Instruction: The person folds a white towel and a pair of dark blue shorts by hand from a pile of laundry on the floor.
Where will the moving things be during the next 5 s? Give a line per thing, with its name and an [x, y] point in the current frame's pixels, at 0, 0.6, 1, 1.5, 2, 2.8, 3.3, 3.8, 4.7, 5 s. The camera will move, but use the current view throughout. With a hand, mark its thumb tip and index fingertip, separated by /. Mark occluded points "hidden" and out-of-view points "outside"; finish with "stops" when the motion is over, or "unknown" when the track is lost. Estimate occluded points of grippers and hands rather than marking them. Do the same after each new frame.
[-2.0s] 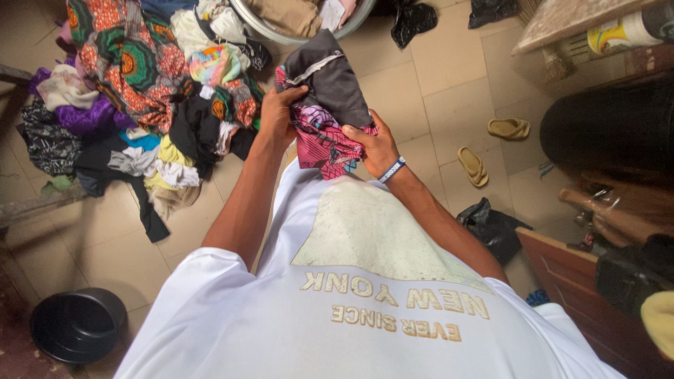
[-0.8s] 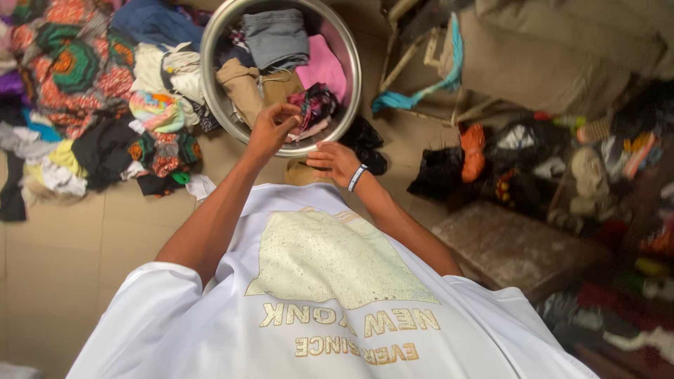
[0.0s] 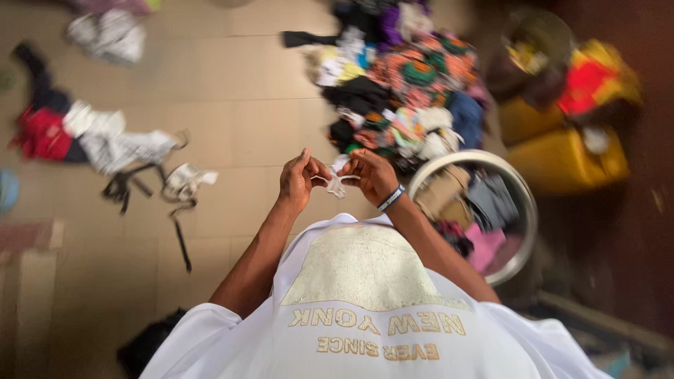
white towel: [107, 35] [107, 35] [107, 35] [107, 35] [107, 35] [153, 93] [131, 146] [121, 156] [57, 124] [66, 134]
left hand: [306, 151]/[314, 172] [141, 225]/[166, 240] [104, 255]/[139, 259] [70, 228]/[66, 222] outside [57, 143]/[67, 145] [38, 169]/[45, 148] [53, 148]/[38, 145] outside outside
right hand: [361, 152]/[354, 159] [209, 199]/[228, 213] [164, 196]/[167, 213] [106, 187]/[112, 201] [55, 136]/[49, 141] [113, 124]/[120, 118] [115, 146]/[116, 154] [34, 139]/[25, 132] outside outside

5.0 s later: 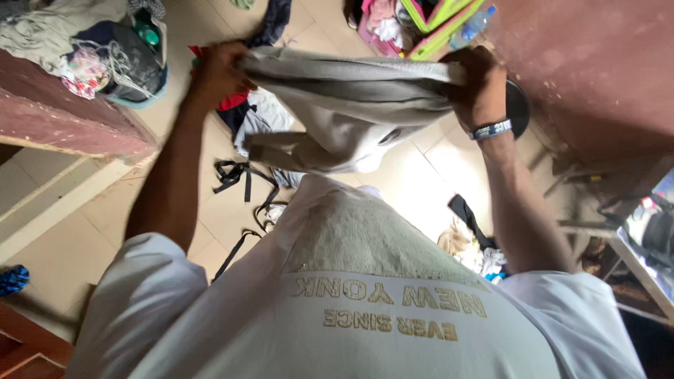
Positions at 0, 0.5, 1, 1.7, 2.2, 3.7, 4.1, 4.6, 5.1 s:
white towel: [342, 103] [329, 80] [327, 113] [369, 106] [377, 104] [357, 120] [388, 104] [399, 79] [417, 86]
right hand: [439, 84]/[445, 65] [405, 134]/[384, 103] [446, 160]/[428, 137] [534, 116]/[554, 87] [551, 108]/[544, 88] [471, 141]/[481, 128] [529, 128]/[526, 117] [504, 95]/[498, 90] [602, 115]/[570, 94]

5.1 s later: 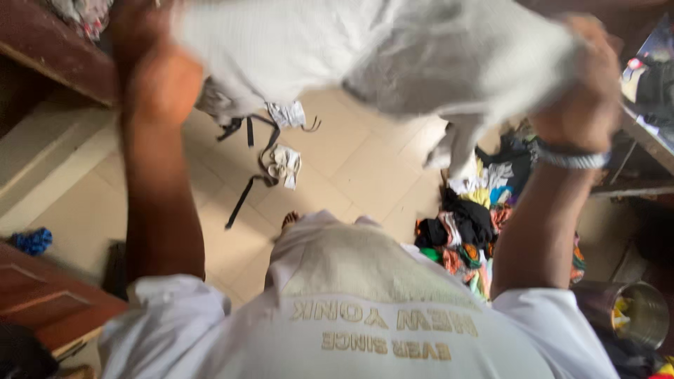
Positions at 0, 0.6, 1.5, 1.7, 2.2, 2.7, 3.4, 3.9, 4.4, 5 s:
white towel: [384, 58] [338, 121] [334, 128] [330, 124] [357, 77] [394, 155] [372, 149] [427, 114] [431, 78] [391, 89]
right hand: [595, 45]/[555, 27] [402, 120]/[408, 110] [378, 165]/[391, 114] [384, 119]/[385, 97] [444, 38]/[449, 26] [484, 87]/[476, 22] [391, 145]/[381, 106] [507, 26]/[495, 7] [506, 29]/outside [469, 14]/outside

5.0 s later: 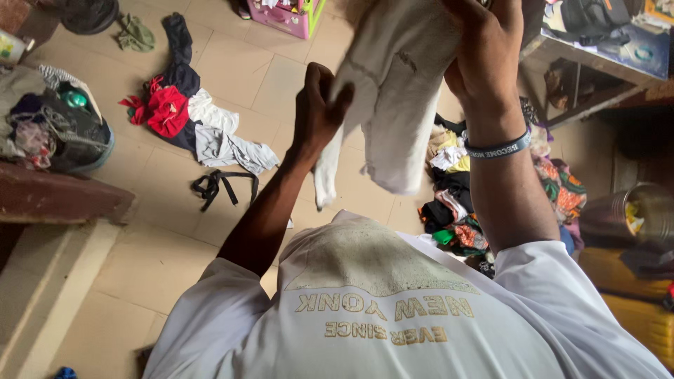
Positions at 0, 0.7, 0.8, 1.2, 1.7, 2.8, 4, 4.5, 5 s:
white towel: [392, 89] [396, 113] [395, 125] [371, 137] [364, 115] [378, 168] [374, 162] [362, 158] [353, 163]
left hand: [350, 84]/[331, 83] [388, 103]/[392, 86] [379, 101]/[387, 97] [387, 123]/[401, 114] [405, 117]/[394, 98] [419, 154]/[411, 153] [428, 150]/[408, 133] [381, 139]/[390, 136] [365, 124]/[357, 117]

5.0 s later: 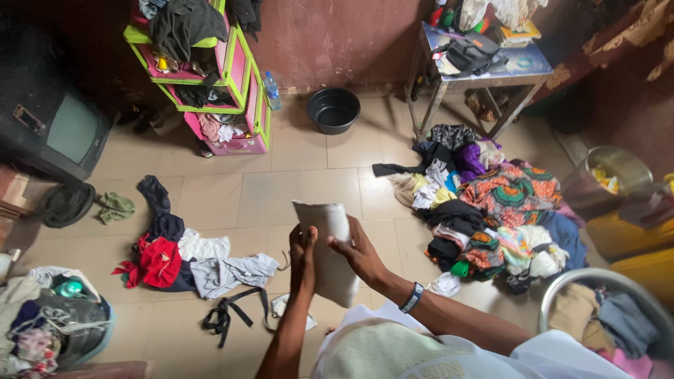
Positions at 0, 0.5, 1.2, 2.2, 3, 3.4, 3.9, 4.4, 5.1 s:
white towel: [330, 251] [356, 278] [470, 326] outside [592, 235] stops
left hand: [313, 230]/[307, 224] [335, 242]/[350, 245] [527, 311]/[519, 312] outside [585, 318]/[577, 316] [502, 270]/[500, 271] [507, 248]/[506, 250] [499, 234]/[499, 235] [508, 218]/[503, 215]
right hand: [329, 243]/[338, 218] [351, 279]/[363, 248] [539, 361]/[550, 332] outside outside/[630, 376] [554, 310]/[548, 303] [534, 276]/[527, 271] [499, 239]/[495, 238] [494, 224]/[494, 219]

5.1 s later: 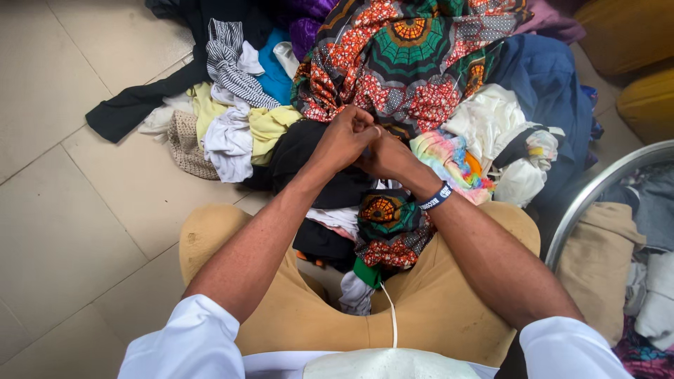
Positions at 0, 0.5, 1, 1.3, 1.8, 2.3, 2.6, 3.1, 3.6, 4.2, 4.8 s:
black garment: [311, 158] [316, 151] [335, 107] [327, 103] [319, 110] [312, 97] [314, 113] stops
dark blue shorts: hidden hidden hidden hidden [347, 160] [347, 160] [347, 161] [354, 158] [401, 295] hidden hidden
left hand: [375, 131]/[367, 125] [348, 96]/[347, 90] [337, 82]/[340, 75] [348, 120]/[331, 113] [318, 102]/[315, 92] [310, 131]/[287, 107] [335, 175]/[321, 156] [348, 179]/[333, 173] [355, 263]/[385, 252] outside unknown
right hand: [351, 161]/[353, 140] [354, 126]/[350, 117] [349, 99]/[357, 68] [350, 124]/[351, 99] [342, 95]/[343, 83] [340, 129]/[341, 103] [346, 203]/[337, 167] [354, 187]/[359, 170] [417, 317]/[429, 242] unknown

